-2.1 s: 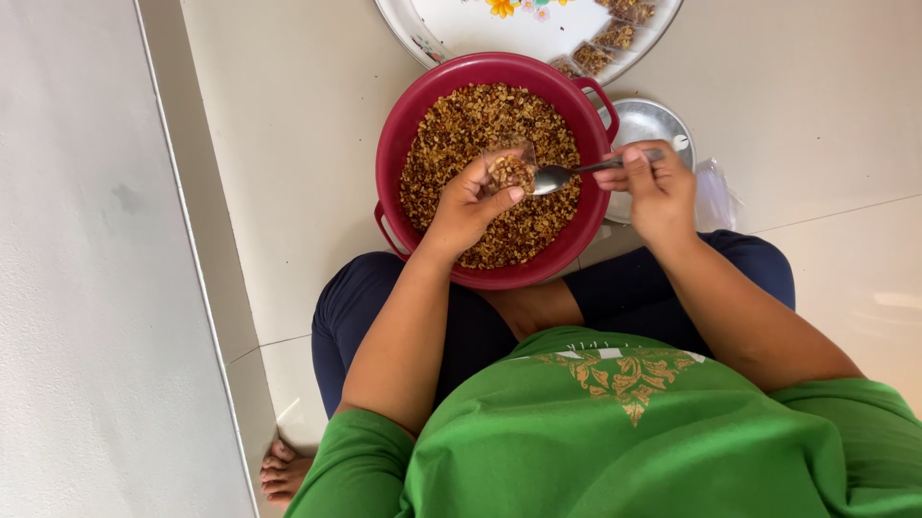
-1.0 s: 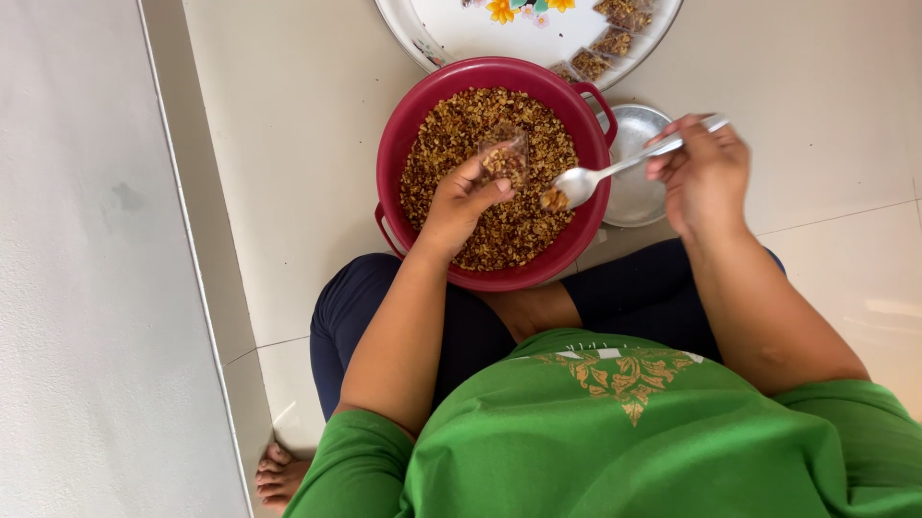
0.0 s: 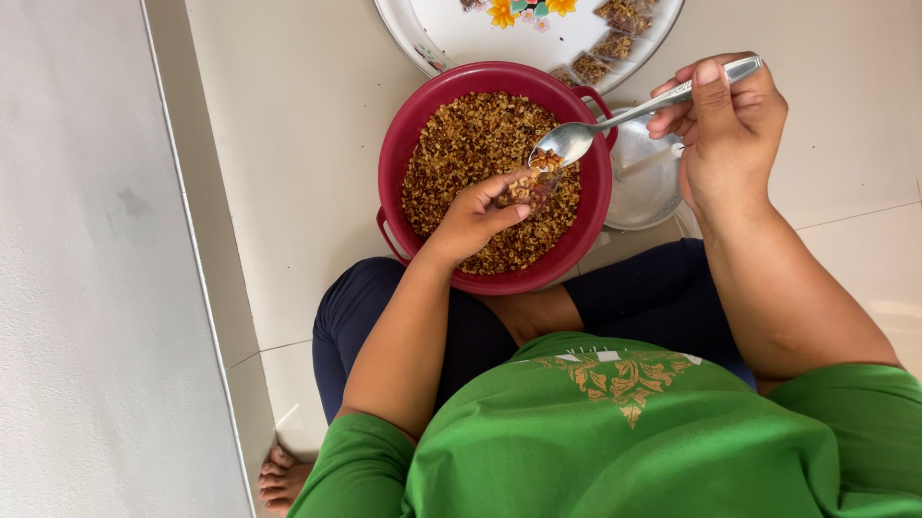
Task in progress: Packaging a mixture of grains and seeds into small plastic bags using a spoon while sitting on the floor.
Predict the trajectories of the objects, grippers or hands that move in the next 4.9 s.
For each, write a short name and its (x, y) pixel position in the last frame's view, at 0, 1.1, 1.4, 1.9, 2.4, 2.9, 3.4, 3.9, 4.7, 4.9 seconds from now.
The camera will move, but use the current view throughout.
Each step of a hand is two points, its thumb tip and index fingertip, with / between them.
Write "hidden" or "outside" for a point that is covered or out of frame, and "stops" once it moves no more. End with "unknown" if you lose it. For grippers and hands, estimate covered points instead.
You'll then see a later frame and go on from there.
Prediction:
metal spoon: (643, 109) (573, 212) (518, 181) stops
small plastic bag of grain mix: (530, 186) (517, 184) (537, 205) (534, 208) (526, 196) (525, 207) (528, 196) (528, 196) (534, 203) (533, 204)
left hand: (525, 210)/(533, 172) (524, 204)/(526, 169) (536, 223)/(541, 190) (536, 204)/(538, 192) (520, 190)/(524, 184) (525, 194)/(526, 193) (518, 187)/(518, 184) (518, 185)/(518, 183) (534, 221)/(531, 185) (537, 223)/(529, 175)
right hand: (709, 63)/(691, 77) (600, 223)/(599, 217) (540, 227)/(548, 182) (546, 195)/(541, 197) (535, 187)/(534, 193) (533, 196)/(533, 198) (522, 209)/(525, 208) (520, 215)/(525, 211) (542, 182)/(541, 185) (545, 182)/(543, 181)

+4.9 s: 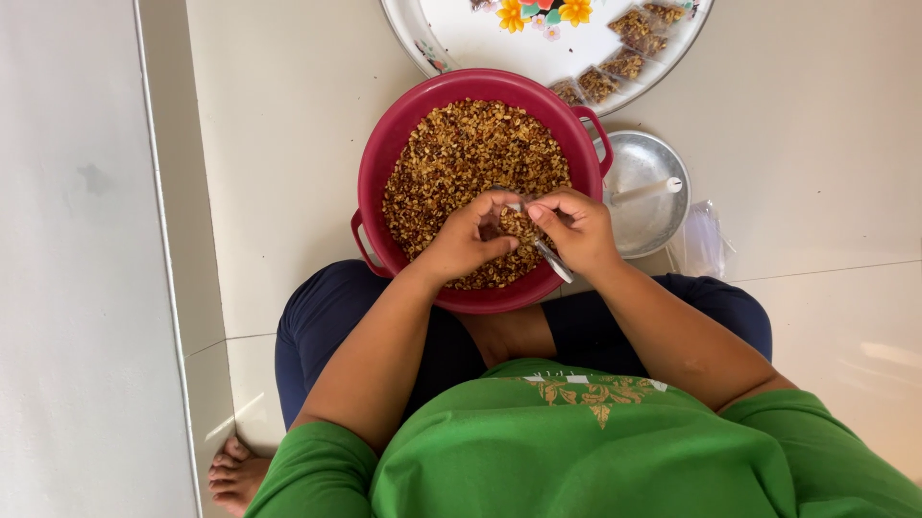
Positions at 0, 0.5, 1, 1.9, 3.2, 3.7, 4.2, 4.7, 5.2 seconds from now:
small plastic bag of grain mix: (519, 223) (507, 219) (512, 228) (637, 57) (620, 59) stops
left hand: (519, 245)/(517, 194) (525, 238)/(523, 200) (517, 224)/(524, 218) (473, 179)/(483, 178) (491, 186)/(507, 192) (496, 198)/(511, 201) (504, 211)/(509, 211) (301, 186)/(302, 176) (316, 293)/(311, 287)
right hand: (531, 205)/(529, 203) (531, 210)/(530, 208) (525, 219)/(521, 213) (676, 46)/(675, 37) (625, 83)/(625, 72) (694, 269)/(716, 261) (703, 266)/(720, 268) (718, 205)/(723, 196) (690, 191)/(704, 162)

